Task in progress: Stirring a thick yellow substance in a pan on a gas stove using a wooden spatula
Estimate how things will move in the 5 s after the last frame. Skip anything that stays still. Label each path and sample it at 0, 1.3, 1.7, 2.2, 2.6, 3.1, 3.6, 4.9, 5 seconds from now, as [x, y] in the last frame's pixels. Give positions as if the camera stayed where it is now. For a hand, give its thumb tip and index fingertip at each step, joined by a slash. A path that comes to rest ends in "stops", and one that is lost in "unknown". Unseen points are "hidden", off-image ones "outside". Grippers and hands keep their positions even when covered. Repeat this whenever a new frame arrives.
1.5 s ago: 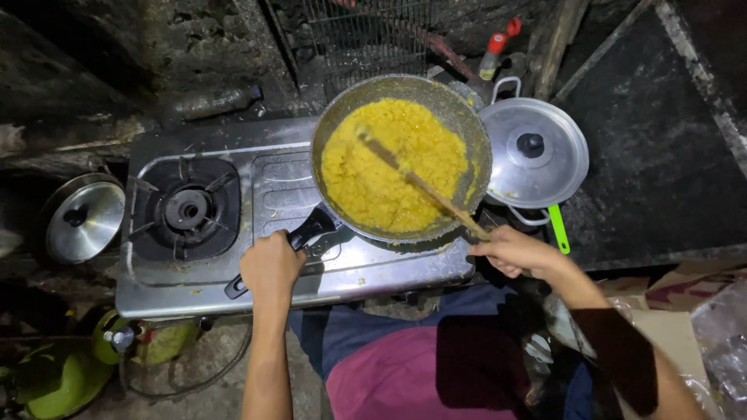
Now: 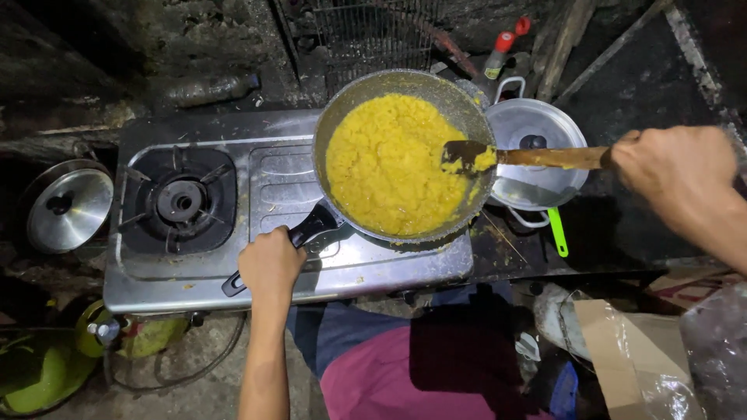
wooden spatula: [531, 157] [470, 176] [484, 187] [523, 149] [480, 177] [462, 195] [467, 193] [460, 187] [464, 182]
right hand: [635, 156]/[645, 171] [527, 189]/[543, 179] [554, 171]/[582, 200] [630, 143]/[624, 132] [558, 179]/[563, 185] [519, 205]/[530, 206] [536, 202]/[541, 206] stops

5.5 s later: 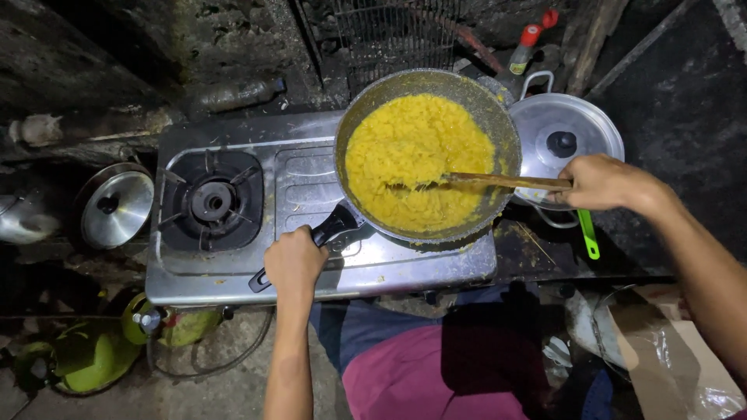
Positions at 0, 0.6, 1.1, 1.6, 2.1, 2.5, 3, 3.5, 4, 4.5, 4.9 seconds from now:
wooden spatula: [490, 180] [491, 167] [507, 163] [555, 123] [477, 136] [490, 158] [517, 178] [571, 117] [509, 146] [486, 171] [507, 186]
right hand: [552, 201]/[561, 200] [559, 192]/[585, 192] [591, 188]/[617, 189] [660, 127]/[673, 135] [534, 138]/[546, 141] [559, 149]/[566, 147] [617, 148]/[618, 180] [734, 102]/[727, 117] [592, 135]/[596, 132] [544, 186]/[554, 179] [582, 200]/[581, 192]

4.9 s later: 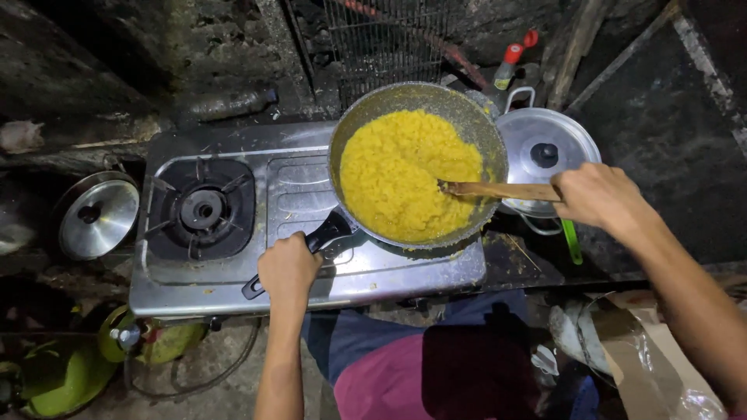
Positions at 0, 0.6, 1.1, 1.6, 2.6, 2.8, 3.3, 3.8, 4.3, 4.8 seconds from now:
wooden spatula: [496, 190] [510, 202] [482, 191] [514, 152] [542, 175] [531, 197] [479, 223] [458, 226] [441, 214] [442, 203]
right hand: [567, 202]/[565, 195] [568, 224]/[578, 234] [546, 228]/[576, 227] [581, 189]/[604, 185] [630, 170]/[633, 170] [615, 203]/[621, 195] [531, 246]/[542, 247] [511, 259]/[513, 258] [490, 258]/[510, 271] [470, 268]/[486, 284]

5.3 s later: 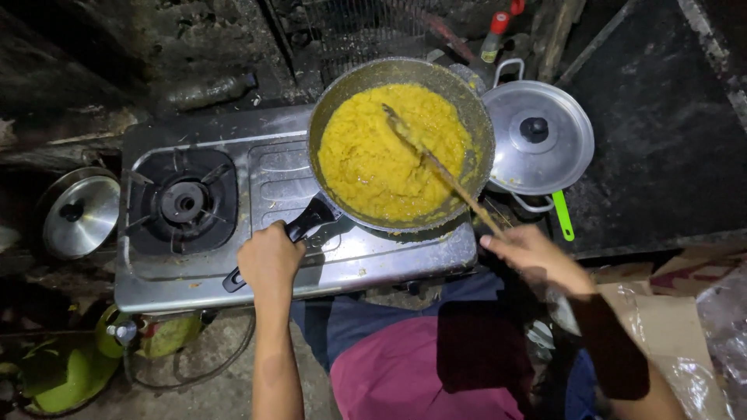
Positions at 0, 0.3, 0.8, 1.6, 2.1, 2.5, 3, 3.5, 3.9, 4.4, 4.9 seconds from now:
wooden spatula: [446, 176] [498, 122] [515, 92] [519, 99] [511, 108] [477, 116] [471, 147] [513, 115] [511, 186] [458, 217] [429, 210]
right hand: [488, 239]/[505, 257] [564, 161]/[595, 157] [632, 78]/[625, 94] [632, 77]/[628, 79] [625, 78]/[640, 87] [571, 158]/[583, 158] [548, 200]/[558, 192] [614, 117]/[615, 126] [617, 191]/[607, 202] [520, 247]/[526, 252] [472, 244]/[487, 247]

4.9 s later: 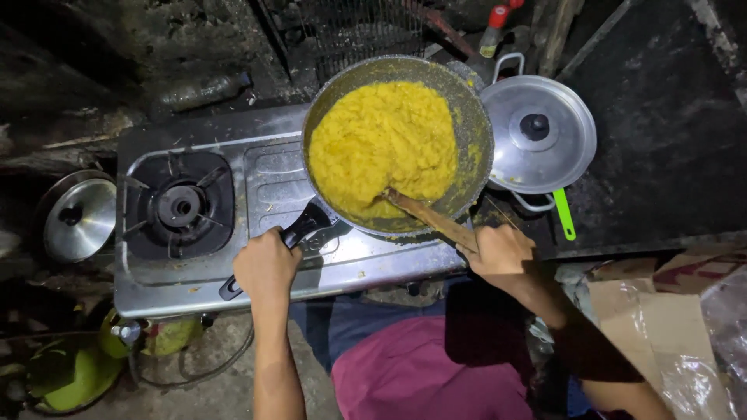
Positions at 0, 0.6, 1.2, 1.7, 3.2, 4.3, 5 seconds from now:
wooden spatula: [426, 215] [413, 197] [425, 178] [465, 180] [452, 195] [516, 130] [481, 185]
right hand: [470, 249]/[485, 251] [459, 247]/[469, 265] [456, 250]/[465, 269] [529, 229]/[548, 227] [510, 212]/[520, 209] [618, 151]/[621, 160] [548, 197]/[562, 191]

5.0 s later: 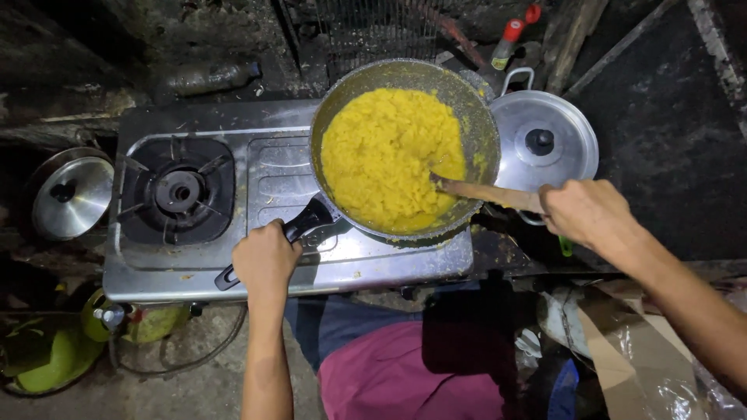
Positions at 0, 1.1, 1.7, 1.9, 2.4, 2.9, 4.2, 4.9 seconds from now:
wooden spatula: [484, 192] [452, 197] [468, 165] [478, 166] [502, 177] [450, 210] [489, 148] [468, 158]
right hand: [550, 209]/[564, 205] [497, 238]/[512, 248] [512, 234]/[525, 255] [521, 232]/[540, 250] [584, 230]/[600, 235] [541, 244]/[550, 241] [558, 203]/[570, 210] [538, 210]/[542, 216]

